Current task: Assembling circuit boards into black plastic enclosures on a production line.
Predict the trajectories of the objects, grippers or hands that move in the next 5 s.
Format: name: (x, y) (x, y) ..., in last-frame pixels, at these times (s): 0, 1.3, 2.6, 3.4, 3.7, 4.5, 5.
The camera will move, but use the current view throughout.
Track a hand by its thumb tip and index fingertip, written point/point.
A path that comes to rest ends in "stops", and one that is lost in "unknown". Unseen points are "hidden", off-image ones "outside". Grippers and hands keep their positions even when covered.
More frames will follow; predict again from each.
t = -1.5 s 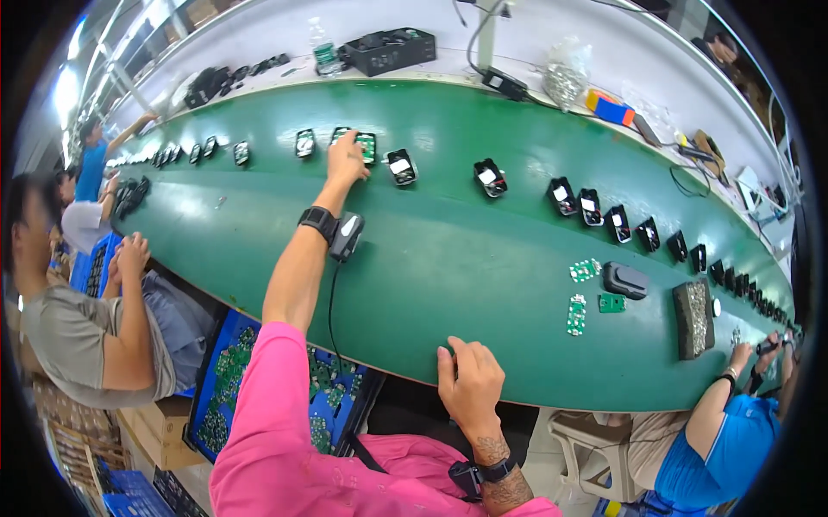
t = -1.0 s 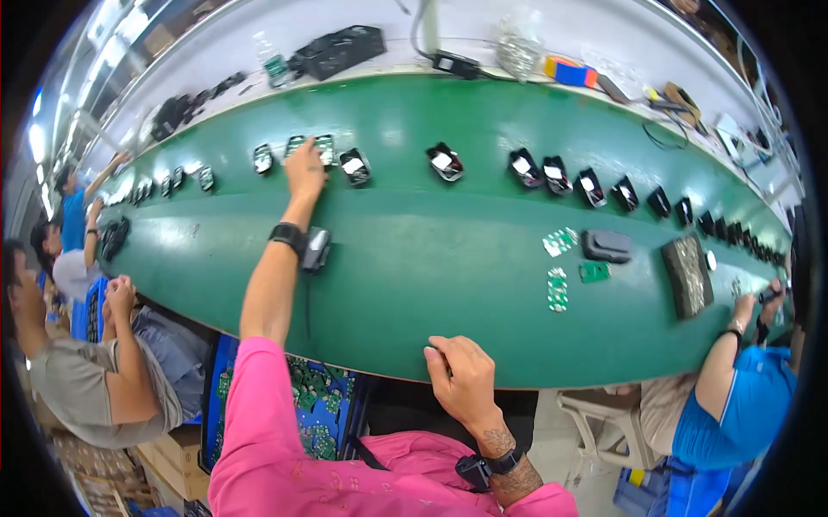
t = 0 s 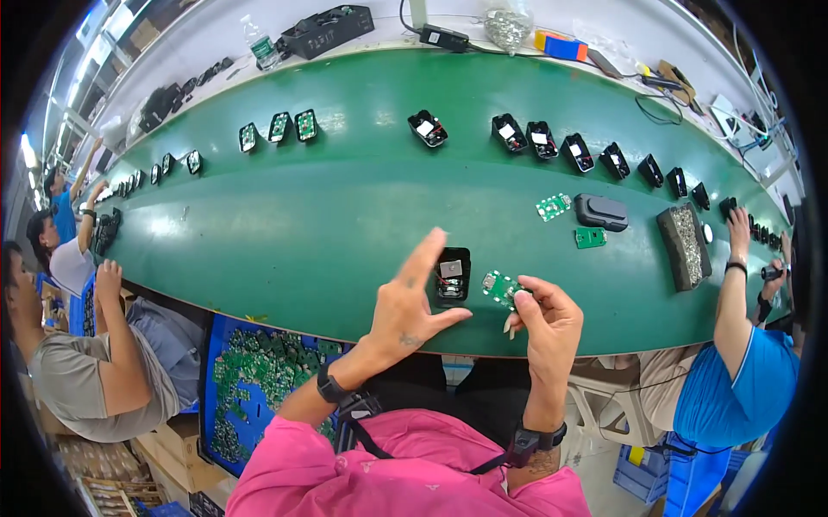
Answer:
black plastic enclosure: (453, 274) (453, 274) (462, 266) (482, 268) (492, 271) (497, 274) (492, 289)
small green circuit board: (503, 290) (454, 280) (465, 285) (481, 290) (491, 293) (502, 295) (494, 304)
left hand: (458, 305)/(437, 238) (439, 294)/(419, 240) (453, 295)/(445, 240) (471, 299)/(474, 251) (476, 302)/(487, 256) (485, 308)/(499, 263) (481, 299)/(494, 268)
right hand: (521, 293)/(522, 278) (471, 278)/(484, 273) (479, 301)/(481, 299) (494, 302)/(495, 298) (503, 305)/(503, 301) (502, 307)/(503, 305) (513, 303)/(516, 308)

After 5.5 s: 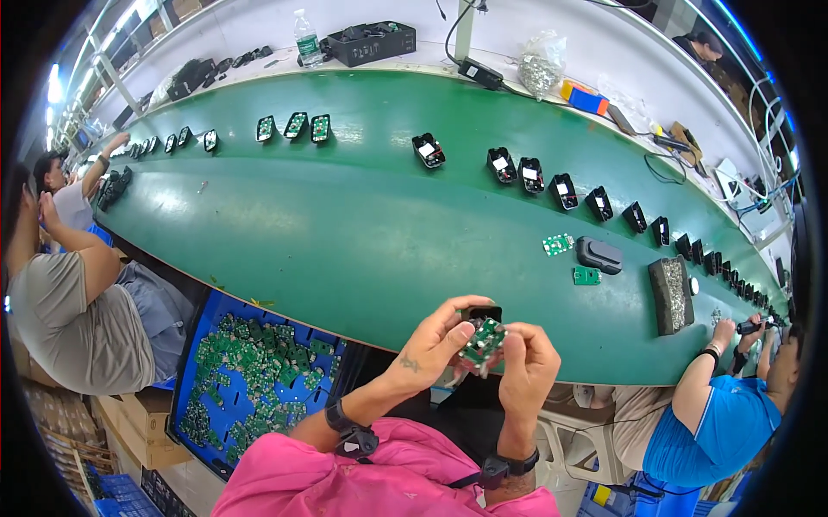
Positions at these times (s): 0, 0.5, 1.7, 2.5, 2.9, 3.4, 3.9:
black plastic enclosure: (483, 322) (500, 339) (507, 336) (476, 272) (364, 133) (377, 134) (377, 134)
black plastic enclosure: (428, 150) (428, 150) (428, 150) (428, 150) (428, 150) (432, 151) (503, 306)
small green circuit board: (483, 340) (498, 354) (504, 339) (476, 270) (364, 132) (377, 133) (377, 133)
small green circuit board: (558, 244) (558, 244) (558, 244) (558, 244) (558, 244) (552, 252) (539, 310)
left hand: (474, 326)/(484, 298) (491, 353)/(506, 307) (488, 338)/(501, 305) (448, 263)/(455, 242) (352, 134)/(351, 127) (432, 169)/(414, 131) (491, 340)/(508, 275)
right hand: (506, 332)/(499, 336) (528, 337)/(514, 335) (506, 338)/(509, 350) (490, 302)/(501, 281) (495, 318)/(503, 306) (548, 262)/(573, 247) (537, 323)/(560, 314)

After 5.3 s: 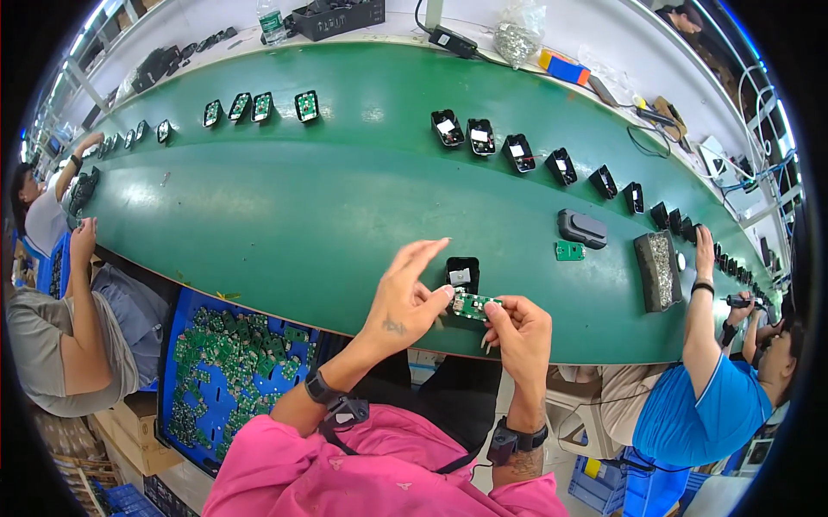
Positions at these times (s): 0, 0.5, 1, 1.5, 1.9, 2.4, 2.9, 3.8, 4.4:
black plastic enclosure: (462, 277) (462, 277) (474, 280) (472, 282) (474, 279) (485, 276) (494, 286) (488, 304) (506, 327)
small green circuit board: (474, 306) (482, 309) (471, 289) (467, 285) (475, 290) (487, 302) (485, 310) (483, 324) (497, 363)
left hand: (446, 294)/(447, 249) (461, 318)/(466, 274) (466, 311)/(461, 255) (463, 296)/(469, 259) (460, 297)/(466, 262) (464, 310)/(476, 267) (471, 320)/(504, 285) (482, 334)/(486, 277) (491, 343)/(505, 298)
right hand: (487, 304)/(487, 304) (487, 306)/(487, 307) (483, 287)/(482, 285) (483, 287)/(490, 277) (476, 301)/(479, 297) (488, 314)/(492, 310) (499, 321)/(502, 321) (507, 325)/(507, 329) (506, 342)/(504, 349)

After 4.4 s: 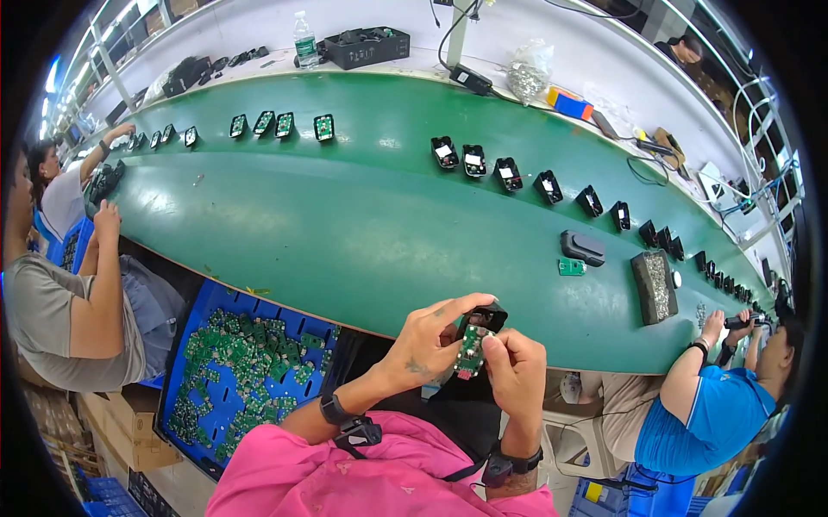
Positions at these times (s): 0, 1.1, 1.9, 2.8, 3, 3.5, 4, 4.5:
black plastic enclosure: (484, 322) (490, 317) (474, 272) (375, 132) stops
black plastic enclosure: (445, 153) (445, 153) (445, 153) (434, 151) (463, 197) (498, 267) stops
small green circuit board: (472, 350) (489, 317) (474, 271) (376, 131) stops
small green circuit board: (572, 268) (572, 268) (572, 268) (572, 268) (573, 275) (536, 288) (484, 304) (491, 300)
left hand: (472, 340)/(486, 298) (477, 317)/(482, 291) (454, 264)/(461, 245) (436, 165)/(421, 125) (467, 219)/(457, 178) (503, 350)/(520, 318) (471, 313)/(468, 307) (454, 297)/(452, 287)
right hand: (486, 340)/(485, 348) (491, 322)/(499, 297) (480, 289)/(488, 270) (558, 282)/(567, 281) (580, 277)/(592, 280) (508, 344)/(518, 339) (504, 299)/(501, 308) (506, 287)/(506, 298)

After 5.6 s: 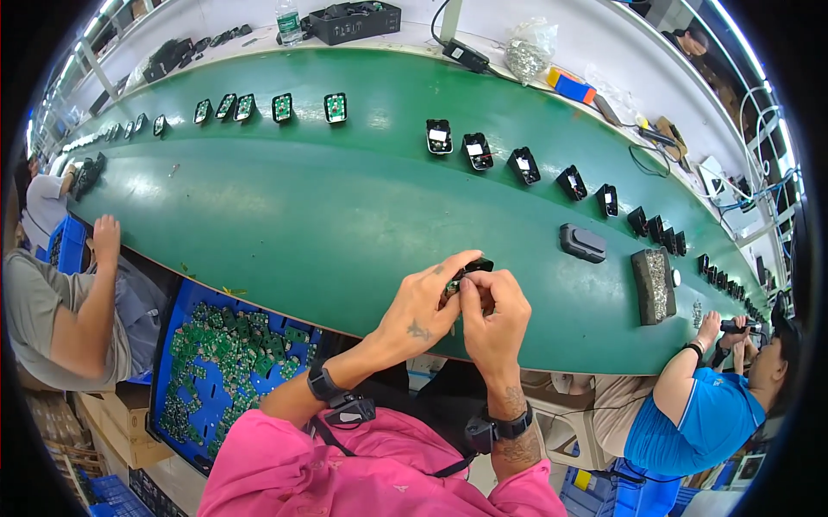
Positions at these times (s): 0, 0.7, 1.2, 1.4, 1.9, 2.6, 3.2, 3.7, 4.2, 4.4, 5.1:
black plastic enclosure: (474, 271) (473, 280) (477, 283) (477, 278) (488, 282) (492, 284) (498, 286) (497, 289) (503, 293) (495, 311) (494, 317)
small green circuit board: (457, 284) (466, 296) (475, 304) (477, 300) (487, 303) (490, 305) (503, 307) (501, 307) (499, 307) (490, 327) (507, 339)
left hand: (461, 291)/(475, 250) (462, 305)/(471, 260) (466, 310)/(473, 263) (465, 308)/(475, 262) (474, 312)/(484, 265) (478, 314)/(489, 267) (479, 313)/(504, 274) (483, 315)/(509, 279) (485, 311)/(504, 263) (481, 302)/(501, 292) (474, 299)/(493, 290)
right hand: (467, 283)/(472, 281) (473, 300)/(478, 300) (484, 313)/(487, 318) (484, 317)/(490, 320) (493, 317)/(492, 315) (495, 318)/(498, 317) (500, 318)/(501, 315) (503, 318)/(504, 314) (511, 306)/(514, 309) (507, 320)/(513, 327) (522, 331)/(511, 345)

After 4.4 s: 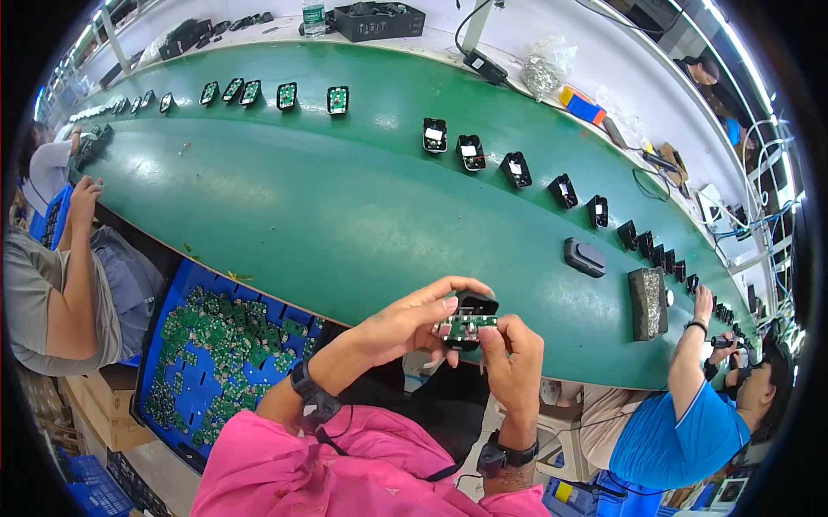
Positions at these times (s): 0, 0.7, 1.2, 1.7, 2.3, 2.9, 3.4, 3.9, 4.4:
black plastic enclosure: (474, 311) (472, 317) (476, 335) (483, 329) (477, 323) (475, 321) (479, 318) (493, 311) (448, 232)
small green circuit board: (467, 328) (481, 340) (470, 361) (478, 337) (476, 326) (473, 323) (479, 318) (494, 310) (445, 230)
left hand: (460, 301)/(483, 295) (454, 299)/(475, 293) (459, 355)/(484, 306) (457, 340)/(484, 298) (469, 324)/(478, 294) (465, 316)/(474, 298) (469, 314)/(476, 294) (481, 311)/(487, 283) (438, 225)/(451, 230)
right hand: (487, 325)/(493, 333) (501, 336)/(489, 351) (475, 355)/(479, 371) (481, 346)/(483, 353) (478, 334)/(483, 352) (479, 333)/(485, 316) (485, 327)/(496, 301) (498, 310)/(502, 283) (475, 301)/(476, 284)

